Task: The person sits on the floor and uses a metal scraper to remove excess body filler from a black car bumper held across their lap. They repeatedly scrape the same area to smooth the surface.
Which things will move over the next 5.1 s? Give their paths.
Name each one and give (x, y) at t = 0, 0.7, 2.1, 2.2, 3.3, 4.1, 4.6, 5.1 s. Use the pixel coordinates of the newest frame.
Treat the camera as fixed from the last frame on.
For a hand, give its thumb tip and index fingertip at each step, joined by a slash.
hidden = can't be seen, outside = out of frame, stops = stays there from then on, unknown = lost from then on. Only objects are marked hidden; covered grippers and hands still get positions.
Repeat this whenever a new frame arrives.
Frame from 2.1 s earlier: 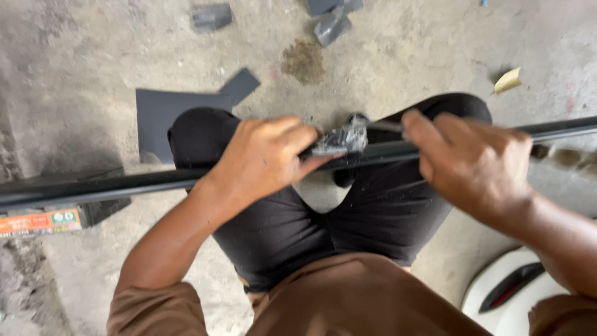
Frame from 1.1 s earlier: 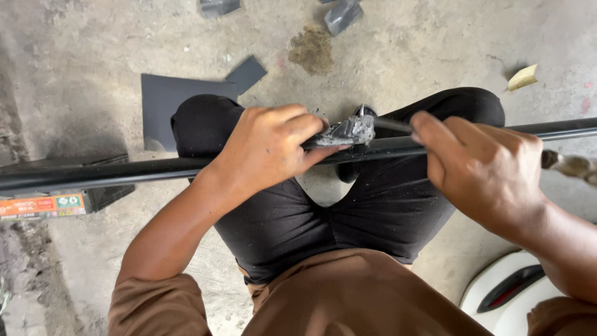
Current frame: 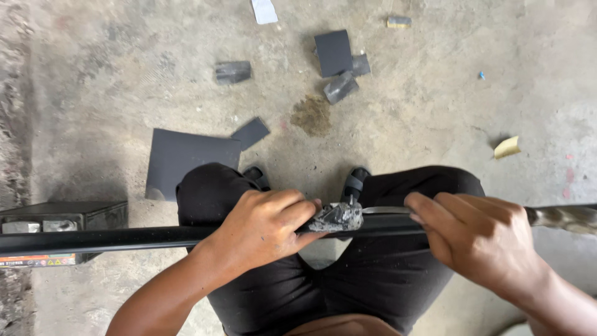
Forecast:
long black car trim bar with metal bracket: (332, 225) (331, 221) (333, 223) (334, 223) (342, 232) (340, 226) (339, 221) (338, 228)
metal scraper with twisted handle: (490, 215) (494, 223) (483, 228) (489, 251) (498, 257) (495, 260) (488, 253) (517, 187)
right hand: (431, 206)/(417, 199) (438, 197)/(420, 193) (419, 212)/(404, 195) (431, 229)/(414, 213) (443, 233)/(419, 223) (427, 227)/(412, 215) (428, 227)/(410, 210) (489, 167)/(471, 154)

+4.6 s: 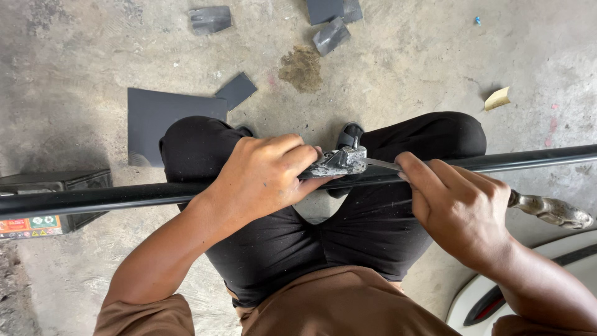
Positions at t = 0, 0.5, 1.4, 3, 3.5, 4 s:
long black car trim bar with metal bracket: (336, 171) (335, 178) (316, 184) (353, 167) (337, 186) (347, 176)
metal scraper with twisted handle: (480, 190) (512, 124) (464, 97) hidden hidden hidden
left hand: (325, 184)/(309, 161) (317, 191)/(307, 169) (295, 219)/(308, 154) (294, 190)/(367, 149) (377, 213)/(352, 186) (394, 187)/(356, 182)
right hand: (423, 172)/(406, 156) (485, 106)/(468, 94) (422, 62)/(426, 68) unknown

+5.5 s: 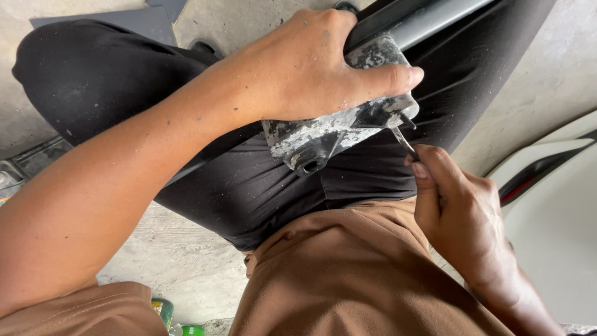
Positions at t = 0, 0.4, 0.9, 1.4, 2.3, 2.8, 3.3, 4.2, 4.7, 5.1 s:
long black car trim bar with metal bracket: (336, 93) (339, 92) (337, 92) (333, 90) (321, 97) (305, 102) (301, 107) (305, 99) stops
metal scraper with twisted handle: (446, 192) (443, 193) (441, 195) (451, 194) (454, 196) (438, 191) (476, 161) (495, 100) (481, 113) (467, 156)
left hand: (407, 83)/(346, 37) (419, 84)/(365, 15) (419, 84)/(356, 21) (407, 82)/(387, 5) (388, 85)/(354, 46) (370, 103)/(321, 93) (367, 110)/(313, 110) (362, 106)/(320, 102) (368, 107)/(322, 89) (369, 101)/(334, 91)
right hand: (419, 161)/(417, 155) (416, 167)/(413, 158) (412, 167)/(411, 161) (416, 164)/(413, 153) (433, 162)/(423, 163) (407, 160)/(404, 160) (429, 135)/(408, 138) (435, 125)/(395, 126) (433, 127)/(394, 123) (425, 163)/(402, 164)

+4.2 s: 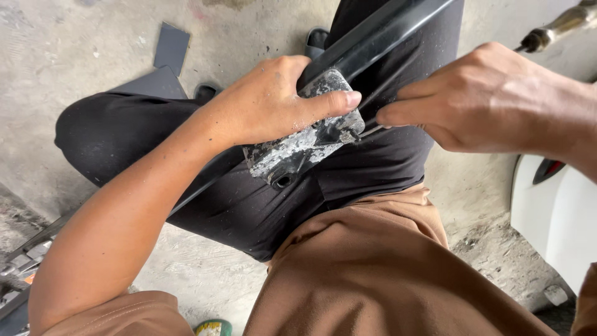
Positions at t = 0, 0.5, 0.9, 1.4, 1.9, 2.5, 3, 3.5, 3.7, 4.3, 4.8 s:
long black car trim bar with metal bracket: (300, 112) (297, 114) (296, 112) (317, 110) (328, 114) (343, 101) (353, 96) (350, 99) (338, 104) (335, 102) (310, 100)
metal scraper with twisted handle: (485, 67) (474, 83) (470, 128) (437, 184) (443, 194) (457, 196) (497, 168) (493, 139) (483, 124) (482, 121) (478, 87)
left hand: (351, 107)/(316, 111) (356, 106)/(315, 99) (354, 102)/(326, 98) (373, 94)/(334, 108) (387, 101)/(333, 107) (405, 88)/(337, 91) (423, 83)/(386, 33) (426, 78)/(368, 38) (402, 86)/(335, 86) (401, 83)/(334, 70) (367, 80)/(343, 91)
right hand: (432, 105)/(393, 115) (431, 107)/(392, 112) (430, 143)/(409, 150) (403, 187)/(393, 181) (418, 192)/(407, 165) (428, 185)/(393, 160) (497, 166)/(427, 145) (455, 153)/(389, 156) (442, 141)/(376, 149) (460, 132)/(383, 141) (396, 140)/(330, 149)

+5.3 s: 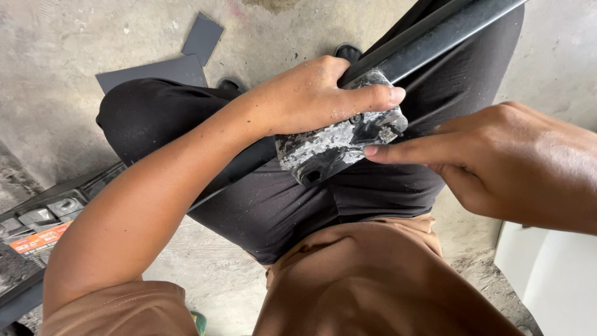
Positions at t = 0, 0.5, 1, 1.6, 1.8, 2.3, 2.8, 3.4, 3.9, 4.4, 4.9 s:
long black car trim bar with metal bracket: (334, 112) (338, 108) (344, 112) (355, 111) (359, 112) (369, 107) (386, 104) (421, 96) (452, 75) (446, 56) (466, 53)
metal scraper with twisted handle: (490, 154) (467, 169) (473, 206) (478, 208) (459, 220) (443, 230) (456, 231) (476, 213) (488, 221) (509, 206) (551, 238)
left hand: (397, 105)/(353, 111) (395, 101)/(355, 99) (410, 106)/(365, 115) (423, 107)/(347, 125) (426, 109)/(352, 111) (438, 100)/(415, 60) (450, 79)/(424, 101) (477, 53)/(456, 78) (505, 25)/(485, 52) (519, 10)/(505, 24) (543, 28)/(524, 29)
right hand: (449, 164)/(376, 158) (403, 180)/(344, 174) (429, 214)/(381, 189) (444, 206)/(398, 175) (417, 214)/(374, 184) (413, 215)/(374, 182) (427, 212)/(384, 181) (468, 201)/(413, 177) (467, 184)/(422, 158) (496, 189)/(498, 163) (530, 204)/(476, 176)

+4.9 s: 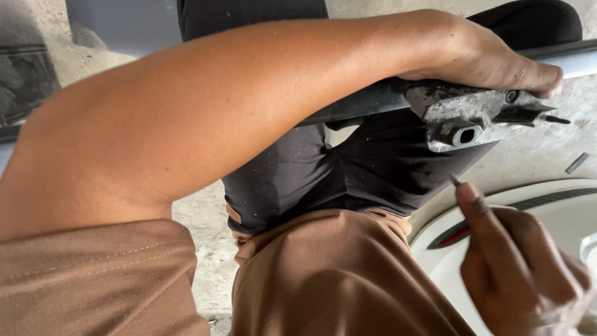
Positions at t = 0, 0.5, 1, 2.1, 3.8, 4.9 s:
long black car trim bar with metal bracket: (478, 90) (482, 115) (495, 112) (475, 120) (400, 91) (407, 85)
metal scraper with twisted handle: (513, 257) (592, 228) outside hidden hidden hidden
left hand: (552, 93)/(520, 89) (558, 118)/(533, 121) (576, 116)/(543, 116) (554, 133)/(515, 123) (333, 71)/(345, 59) (419, 97)/(356, 72)
right hand: (497, 227)/(473, 194) (576, 256)/(541, 206) (596, 222)/(544, 183) outside (521, 71)/(516, 49) (499, 119)/(499, 89)

